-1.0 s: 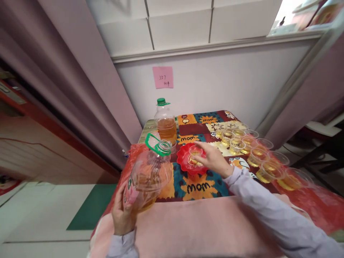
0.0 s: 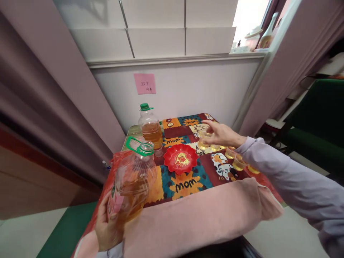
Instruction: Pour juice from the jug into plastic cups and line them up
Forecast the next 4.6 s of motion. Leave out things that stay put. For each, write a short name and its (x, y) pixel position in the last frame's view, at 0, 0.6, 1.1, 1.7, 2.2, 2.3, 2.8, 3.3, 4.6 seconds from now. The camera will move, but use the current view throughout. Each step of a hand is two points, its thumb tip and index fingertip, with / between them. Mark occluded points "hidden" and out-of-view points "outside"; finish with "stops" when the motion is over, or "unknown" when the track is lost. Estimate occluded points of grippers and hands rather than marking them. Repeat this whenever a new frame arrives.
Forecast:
clear jug with pink label: (131, 185) (129, 183) (131, 185) (134, 186) (135, 186) (135, 186) (135, 185) (140, 183) (142, 183)
clear plastic cup: (204, 138) (218, 149) (217, 149) (221, 155) stops
clear plastic cup: hidden hidden hidden (161, 155) (183, 160) (183, 160) (180, 157) stops
left hand: (116, 203)/(110, 192) (115, 203)/(109, 194) (114, 207)/(110, 194) (114, 211)/(109, 197) (115, 210)/(110, 196) (115, 210)/(110, 196) (116, 209)/(110, 195) (111, 206)/(106, 195) (111, 195)/(111, 188)
right hand: (204, 141)/(200, 123) (218, 153)/(218, 137) (212, 150)/(212, 138) (158, 150)/(158, 151) (186, 156)/(186, 157) (185, 157)/(185, 158) (173, 163)/(175, 150) (160, 183)/(158, 159) (173, 163)/(153, 165)

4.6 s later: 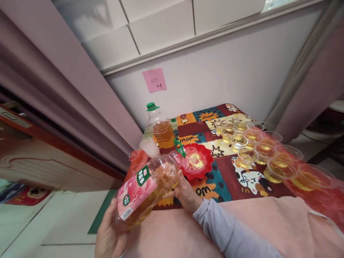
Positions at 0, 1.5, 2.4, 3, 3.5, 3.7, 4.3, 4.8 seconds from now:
clear jug with pink label: (149, 187) (152, 182) (153, 181) stops
left hand: (120, 197)/(124, 188) (121, 189)/(128, 182) (123, 187)/(132, 180) (123, 186)/(132, 179) (124, 185)/(132, 177) stops

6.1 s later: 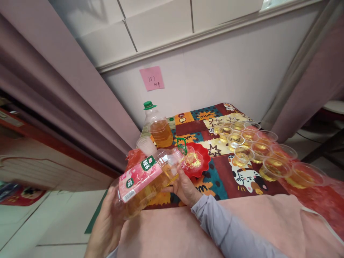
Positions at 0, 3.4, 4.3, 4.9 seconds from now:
clear jug with pink label: (151, 179) (151, 180) (141, 190) (144, 188)
left hand: (119, 184)/(128, 176) (119, 186)/(129, 178) (120, 219)/(118, 191) (128, 218)/(122, 195)
right hand: (178, 164)/(164, 165) (177, 164)/(164, 167) (150, 192)/(156, 170) (191, 153)/(190, 144)

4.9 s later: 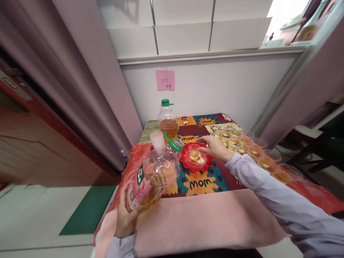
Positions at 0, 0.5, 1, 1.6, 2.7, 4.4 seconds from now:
clear plastic cup: (195, 152) (195, 151) (244, 157) (250, 164) (251, 167) (251, 167)
clear plastic cup: hidden hidden hidden hidden (157, 140) (196, 153)
left hand: (140, 201)/(130, 182) (140, 200)/(131, 181) (142, 197)/(131, 180) (141, 197)/(131, 179) (139, 210)/(128, 187) unknown
right hand: (198, 149)/(198, 142) (192, 152)/(192, 141) (242, 163)/(237, 147) (247, 168)/(245, 154) (158, 141)/(159, 144) (182, 177)/(186, 154)

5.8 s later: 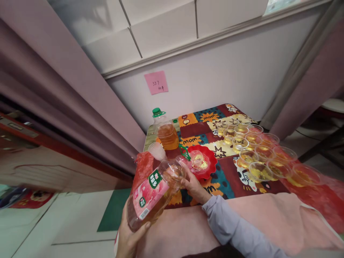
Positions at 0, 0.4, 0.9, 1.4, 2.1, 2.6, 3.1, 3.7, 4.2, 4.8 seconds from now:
clear jug with pink label: (157, 190) (158, 186) (158, 186) (159, 184) (160, 183) stops
left hand: (147, 218)/(132, 195) (149, 214)/(134, 191) (150, 215)/(135, 190) (151, 211)/(136, 188) (152, 210)/(136, 187) (152, 207)/(136, 186) stops
right hand: (180, 180)/(177, 161) (182, 178)/(177, 163) (182, 176)/(179, 163) (183, 175)/(179, 163) (184, 174)/(180, 163) stops

